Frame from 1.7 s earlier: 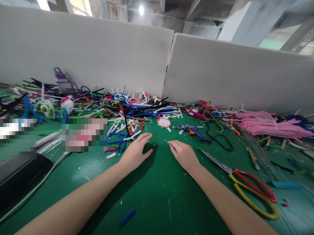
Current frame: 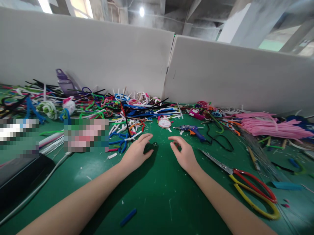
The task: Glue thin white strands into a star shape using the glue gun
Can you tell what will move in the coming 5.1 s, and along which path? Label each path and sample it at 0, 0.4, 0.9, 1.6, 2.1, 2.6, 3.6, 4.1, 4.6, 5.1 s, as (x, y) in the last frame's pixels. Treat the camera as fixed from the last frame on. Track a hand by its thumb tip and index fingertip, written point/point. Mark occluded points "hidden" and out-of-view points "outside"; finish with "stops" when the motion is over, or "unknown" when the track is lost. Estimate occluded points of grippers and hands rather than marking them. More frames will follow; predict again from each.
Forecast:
right hand: (173, 142)/(169, 139) (162, 140)/(161, 136) (157, 139)/(156, 137) (158, 139)/(156, 138) (158, 139)/(157, 138) (158, 139)/(157, 138) (158, 139)/(156, 137) (161, 137)/(161, 134) (194, 127)/(195, 125) (200, 137)/(205, 138)

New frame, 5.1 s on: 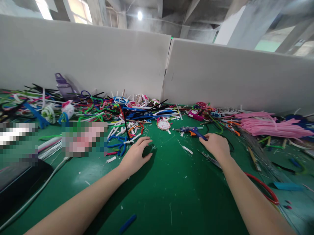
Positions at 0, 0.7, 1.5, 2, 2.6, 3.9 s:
short flat white strip: (187, 150) (187, 150) (187, 150) (182, 147) (182, 127) (178, 124)
right hand: (199, 138)/(204, 139) (202, 134)/(209, 138) (190, 155)/(191, 151) (187, 148)/(189, 153) (183, 127)/(180, 128) (158, 146)/(159, 148)

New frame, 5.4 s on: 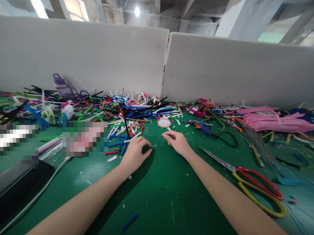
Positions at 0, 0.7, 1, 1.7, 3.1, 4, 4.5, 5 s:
left hand: (150, 149)/(151, 147) (151, 148)/(152, 149) (151, 148)/(152, 149) (151, 148)/(153, 149) (150, 144)/(150, 144) (157, 149)/(157, 151) stops
right hand: (164, 135)/(162, 136) (158, 139)/(157, 141) (158, 139)/(157, 141) (158, 139)/(158, 141) (157, 143)/(158, 140) (159, 151)/(157, 151) stops

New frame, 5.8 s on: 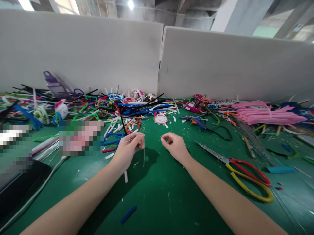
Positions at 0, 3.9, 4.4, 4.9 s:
small star with thin white strands: (144, 138) (160, 139) (158, 139) (156, 141)

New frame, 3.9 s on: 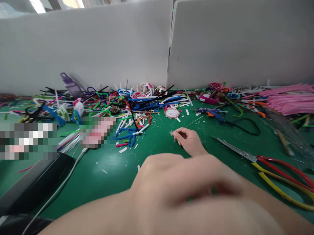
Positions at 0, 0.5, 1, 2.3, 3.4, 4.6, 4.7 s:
red and yellow scissors: (265, 169) (265, 169) (265, 169) (265, 169) (265, 169) (255, 154) (254, 144)
small star with thin white strands: (172, 133) (170, 134) (168, 136) (174, 126) (171, 133) (158, 123) (158, 123)
right hand: (174, 133)/(174, 136) (173, 133)/(171, 137) (171, 136)/(169, 139) (180, 132)/(176, 126) (181, 131)/(175, 124) (251, 162)/(264, 154) (244, 151)/(257, 141)

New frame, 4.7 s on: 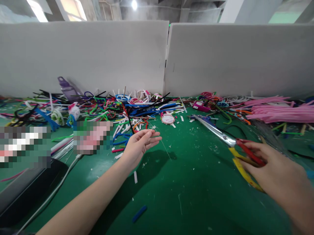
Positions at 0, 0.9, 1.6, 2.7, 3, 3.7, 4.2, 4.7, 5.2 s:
red and yellow scissors: (239, 149) (192, 143) (190, 145) (192, 145) (195, 143) (191, 147) (193, 146) (195, 146) (197, 141)
small star with thin white strands: (155, 130) (159, 130) (161, 134) (160, 136) (160, 132) (159, 139) (161, 139) (162, 136) (159, 130)
left hand: (152, 132)/(155, 132) (157, 137)/(159, 135) (159, 140)/(160, 141) (159, 139)/(160, 140) (159, 138)/(159, 137) (157, 140)/(157, 141) (161, 143)/(159, 144) (161, 142)/(160, 142) (157, 137)/(158, 136)
right hand: (232, 156)/(242, 147) (185, 153)/(196, 137) (186, 152)/(197, 139) (190, 151)/(199, 141) (196, 147)/(199, 140) (186, 153)/(196, 141) (192, 149)/(198, 140) (196, 147)/(201, 144) (186, 149)/(198, 139)

